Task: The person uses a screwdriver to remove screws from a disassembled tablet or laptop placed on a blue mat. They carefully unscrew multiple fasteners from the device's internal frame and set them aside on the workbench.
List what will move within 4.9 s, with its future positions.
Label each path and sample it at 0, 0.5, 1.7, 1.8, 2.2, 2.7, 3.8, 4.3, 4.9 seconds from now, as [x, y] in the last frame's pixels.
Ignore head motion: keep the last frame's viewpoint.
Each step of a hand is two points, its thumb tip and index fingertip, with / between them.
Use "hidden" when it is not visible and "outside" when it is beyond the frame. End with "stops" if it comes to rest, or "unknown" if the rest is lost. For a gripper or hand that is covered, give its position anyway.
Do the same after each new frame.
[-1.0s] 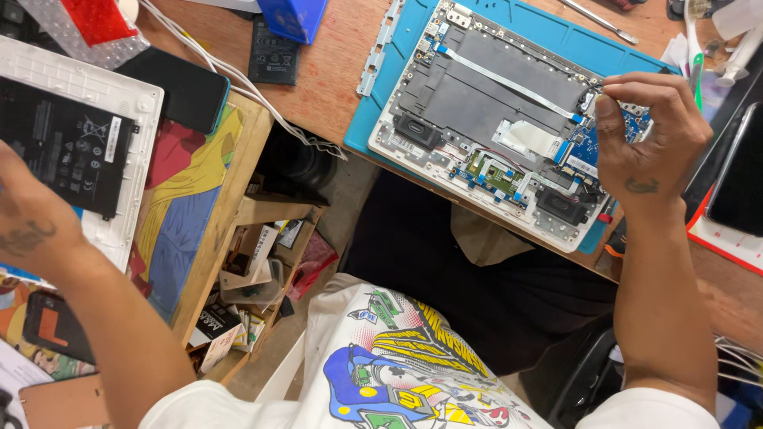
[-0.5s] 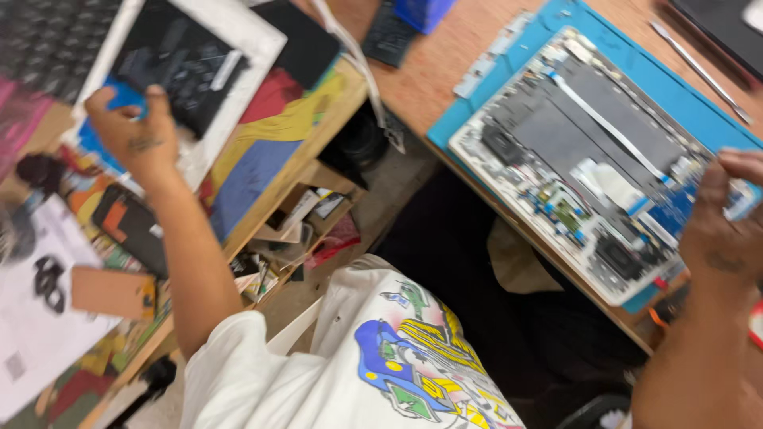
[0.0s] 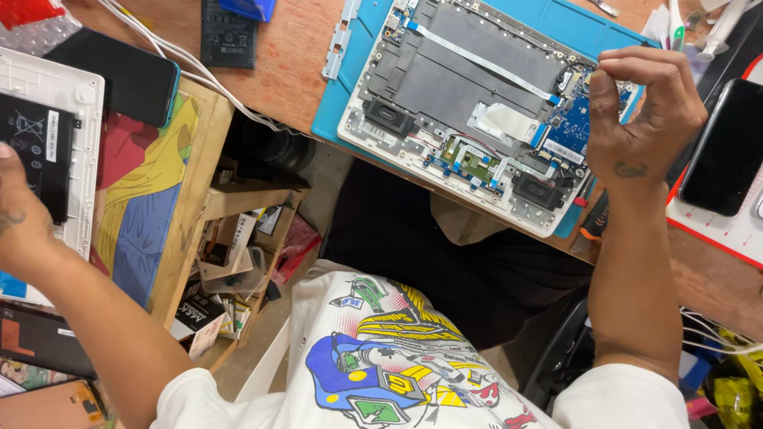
long silver metal bracket: [341, 36] [341, 36] [341, 36] [341, 36] [341, 36] [350, 8] [551, 73] [533, 72] [527, 67]
small black tape piece: [616, 60] [637, 59] [648, 57] [644, 56] [641, 59] [647, 59] [679, 58] stops
left hand: [10, 156]/[7, 178] [56, 168]/[28, 168] [469, 182]/[467, 145] [467, 179]/[463, 145] [364, 65]/[335, 35] [331, 38]/[330, 40] [526, 55]/[531, 39] [499, 71]/[510, 38] [483, 68]/[490, 36]
right hand: [605, 77]/[610, 73] [652, 74]/[654, 65] [666, 59]/[667, 53] [667, 58]/[667, 50] [665, 61]/[665, 50] [660, 62]/[662, 55] [576, 103]/[607, 66] [563, 104]/[597, 79] [573, 95]/[601, 70]

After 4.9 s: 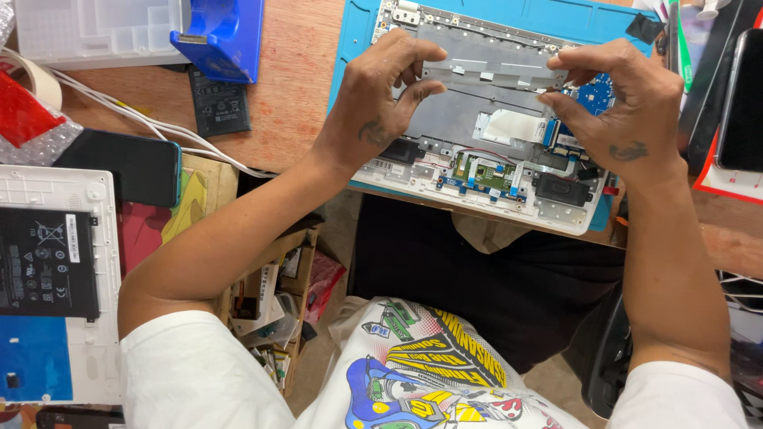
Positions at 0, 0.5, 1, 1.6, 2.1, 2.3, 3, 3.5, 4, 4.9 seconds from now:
long silver metal bracket: [491, 75] [490, 72] [489, 75] [503, 154] [524, 165] [519, 167] [481, 199] [479, 197] [480, 191] [476, 182]
left hand: [446, 89]/[443, 59] [444, 85]/[441, 57] [446, 87]/[439, 58] [445, 147]/[442, 134] [480, 157]/[471, 152] [475, 156]/[471, 135] [438, 207]/[437, 181] [436, 201]/[433, 184] [435, 186]/[437, 172] [435, 179]/[432, 165]
right hand: [544, 93]/[565, 65] [542, 96]/[564, 62] [543, 96]/[564, 66] [570, 155]/[584, 148] [564, 190]/[596, 175] [569, 195]/[588, 185] [525, 214]/[539, 191] [522, 219]/[534, 196] [524, 212]/[537, 193] [516, 207]/[534, 184]

